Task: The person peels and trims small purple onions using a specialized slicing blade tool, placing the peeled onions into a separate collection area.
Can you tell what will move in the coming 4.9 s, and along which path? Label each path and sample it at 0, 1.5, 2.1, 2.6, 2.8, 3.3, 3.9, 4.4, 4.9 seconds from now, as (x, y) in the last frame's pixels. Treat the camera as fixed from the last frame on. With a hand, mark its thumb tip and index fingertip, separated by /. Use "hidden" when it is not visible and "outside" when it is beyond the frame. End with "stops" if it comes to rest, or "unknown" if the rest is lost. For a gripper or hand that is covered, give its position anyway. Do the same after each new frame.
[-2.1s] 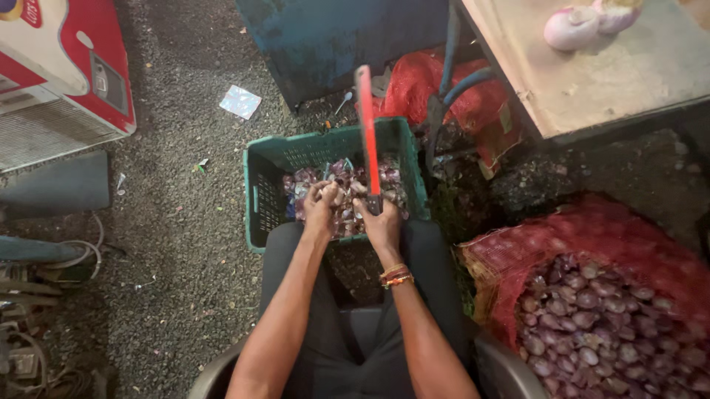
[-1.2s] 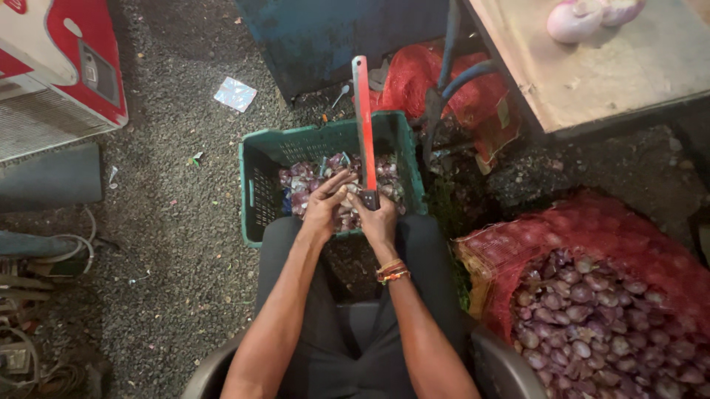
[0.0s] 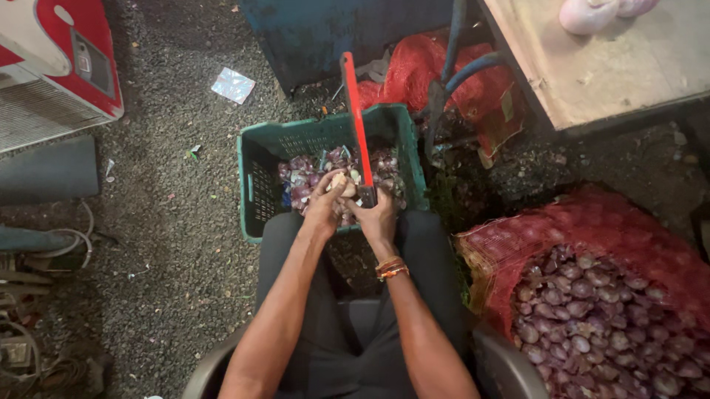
long red blade knife with black handle: (361, 140) (337, 165) (343, 170) (339, 179) (342, 171) (352, 169) (355, 170) (335, 167) (345, 161)
small pale purple onion: (343, 186) (328, 178) (339, 183) (334, 179) (343, 189) (328, 176) (327, 174) (327, 175) (334, 178)
left hand: (342, 183)/(342, 171) (323, 170)/(332, 161) (339, 177)/(346, 173) (332, 173)/(337, 170) (346, 180)/(349, 184) (315, 169)/(327, 159) (314, 169)/(319, 158) (320, 173)/(325, 163) (329, 176)/(336, 167)
right hand: (342, 199)/(360, 193) (340, 210)/(344, 221) (339, 204)/(342, 219) (338, 214)/(340, 226) (341, 206)/(340, 218) (359, 191)/(349, 216) (350, 194)/(352, 214) (340, 210)/(351, 212) (339, 198)/(344, 209)

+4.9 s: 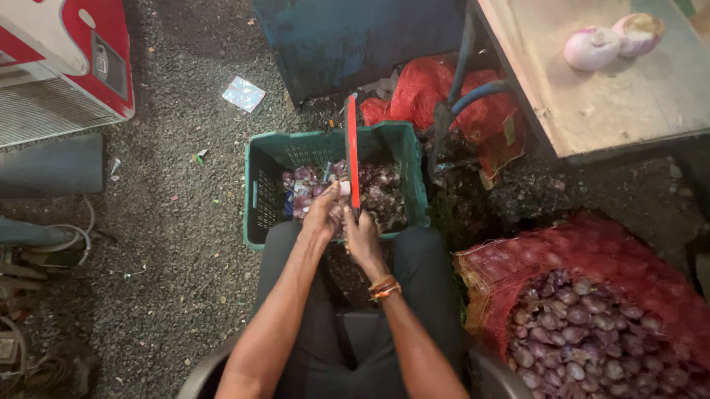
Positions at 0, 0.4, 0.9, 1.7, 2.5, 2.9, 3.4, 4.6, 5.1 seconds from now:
long red blade knife with black handle: (354, 172) (363, 157) (351, 161) (351, 161) (375, 157) (348, 159) (346, 161) (343, 165) (361, 159)
right hand: (346, 208)/(350, 219) (358, 204)/(365, 218) (355, 208)/(363, 214) (354, 209)/(363, 211) (365, 203)/(373, 215) (355, 206)/(368, 201) (357, 208)/(370, 200) (354, 212)/(364, 208) (365, 207)/(377, 202)

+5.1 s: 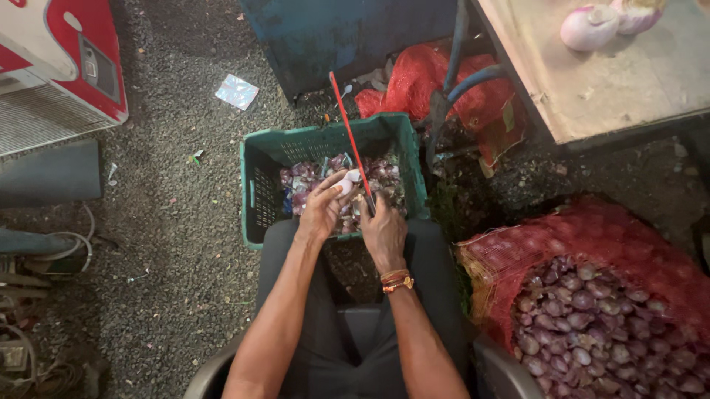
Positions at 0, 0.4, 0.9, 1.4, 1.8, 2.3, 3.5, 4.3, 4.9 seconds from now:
long red blade knife with black handle: (356, 153) (350, 154) (335, 160) (348, 157) (344, 162) (351, 154) (347, 157) (378, 149) (393, 142)
left hand: (338, 187)/(344, 173) (340, 186)/(340, 173) (335, 184)/(343, 179) (338, 187)/(338, 174) (346, 194)/(340, 175) (340, 190)/(334, 174) (341, 190)/(337, 175) (345, 194)/(350, 179) (315, 180)/(341, 179)

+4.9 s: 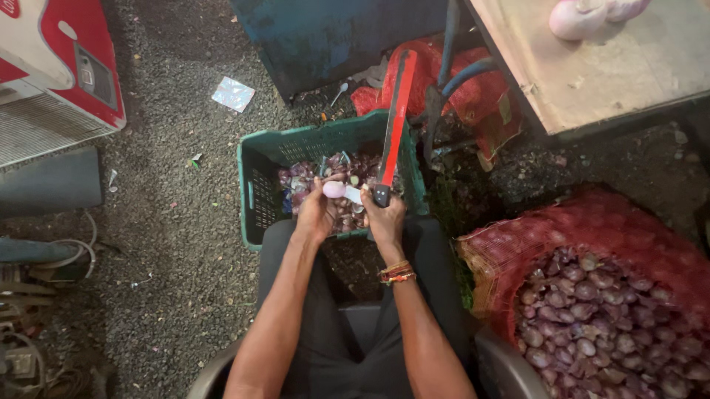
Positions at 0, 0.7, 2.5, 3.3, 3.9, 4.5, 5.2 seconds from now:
long red blade knife with black handle: (393, 139) (359, 143) (654, 319) (631, 266) (651, 240) (324, 61) (300, 131)
small pale purple onion: (334, 190) (321, 191) hidden hidden outside stops
small reddish purple onion: hidden hidden hidden (592, 288) (566, 282) (346, 193) (305, 179)
left hand: (316, 178)/(342, 176) (300, 183)/(326, 182) (487, 72)/(479, 60) (474, 243)/(485, 235) (422, 99)/(431, 90) (325, 168)/(355, 179) (295, 170)/(310, 174)
right hand: (362, 192)/(364, 199) (343, 200)/(356, 205) (605, 341)/(609, 345) (587, 287)/(596, 287) (552, 290)/(573, 271) (340, 215)/(344, 170) (307, 183)/(309, 178)

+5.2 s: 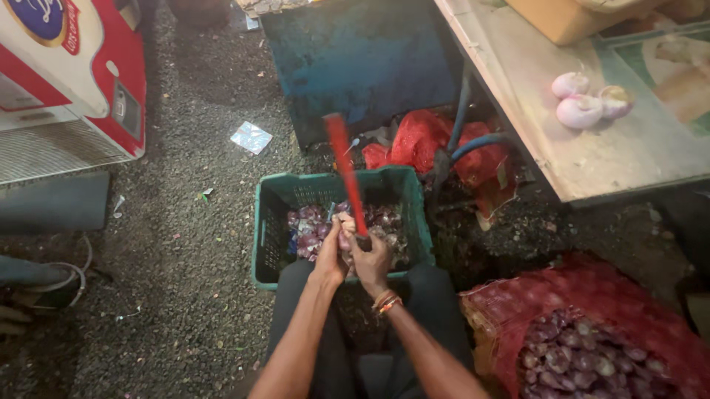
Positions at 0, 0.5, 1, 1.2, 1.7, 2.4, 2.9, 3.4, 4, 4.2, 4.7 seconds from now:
long red blade knife with black handle: (349, 186) (383, 188) (379, 192) (369, 209) (352, 224) (358, 231) (357, 230) (358, 226) (353, 229) (359, 223) (388, 212)
small reddish purple onion: (345, 227) (337, 230) (341, 232) (343, 230) (341, 233) (348, 237) (347, 239) (356, 241) (356, 245) (348, 244) (343, 228)
left hand: (334, 218)/(347, 223) (323, 214)/(341, 221) (329, 219)/(343, 214) (328, 219)/(345, 215) (336, 220)/(345, 213) (349, 224)/(354, 223) (347, 227)/(354, 228) (356, 230)/(360, 239) (357, 236)/(360, 245) (350, 228)/(357, 231) (356, 237)/(347, 216)
right hand: (349, 232)/(351, 228) (366, 230)/(373, 234) (362, 234)/(369, 248) (361, 252)/(363, 268) (350, 265)/(355, 278) (354, 260)/(352, 275) (352, 258)/(349, 270) (353, 251)/(348, 266) (353, 252)/(349, 268) (356, 246)/(354, 269) (363, 245)/(370, 263)

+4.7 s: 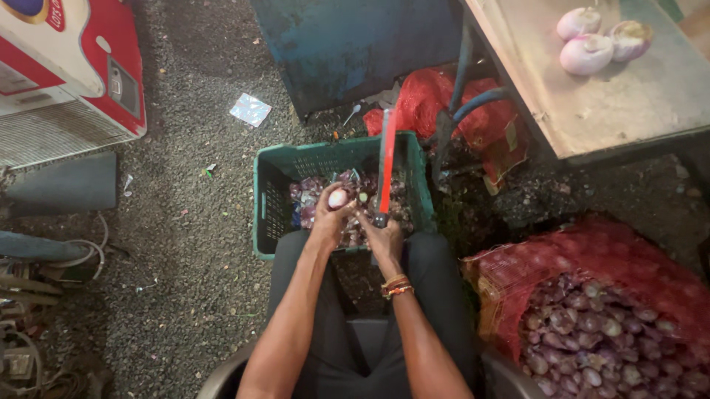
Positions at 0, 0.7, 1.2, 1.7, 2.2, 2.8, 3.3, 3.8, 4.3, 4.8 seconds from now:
long red blade knife with black handle: (384, 177) (344, 187) (338, 189) (350, 189) (350, 189) (355, 192) (350, 195) (350, 191) (355, 192) (393, 169)
small reddish purple onion: (338, 198) (331, 196) (329, 198) (341, 205) (341, 201) (345, 201) (348, 207) (353, 208) (352, 205) (357, 211)
left hand: (352, 206)/(342, 186) (316, 187)/(331, 180) (321, 186)/(329, 188) (343, 194)/(351, 196) (335, 189)/(343, 191) (344, 191)/(347, 191) (347, 193)/(356, 199) (353, 199)/(357, 207) (342, 193)/(357, 200) (353, 204)/(363, 198)
right hand: (359, 213)/(368, 231) (344, 227)/(352, 239) (342, 230)/(349, 239) (345, 218)/(344, 231) (348, 229)/(352, 244) (349, 223)/(347, 238) (348, 227)/(345, 239) (349, 221)/(346, 235) (357, 214)/(352, 230) (361, 211)/(366, 212)

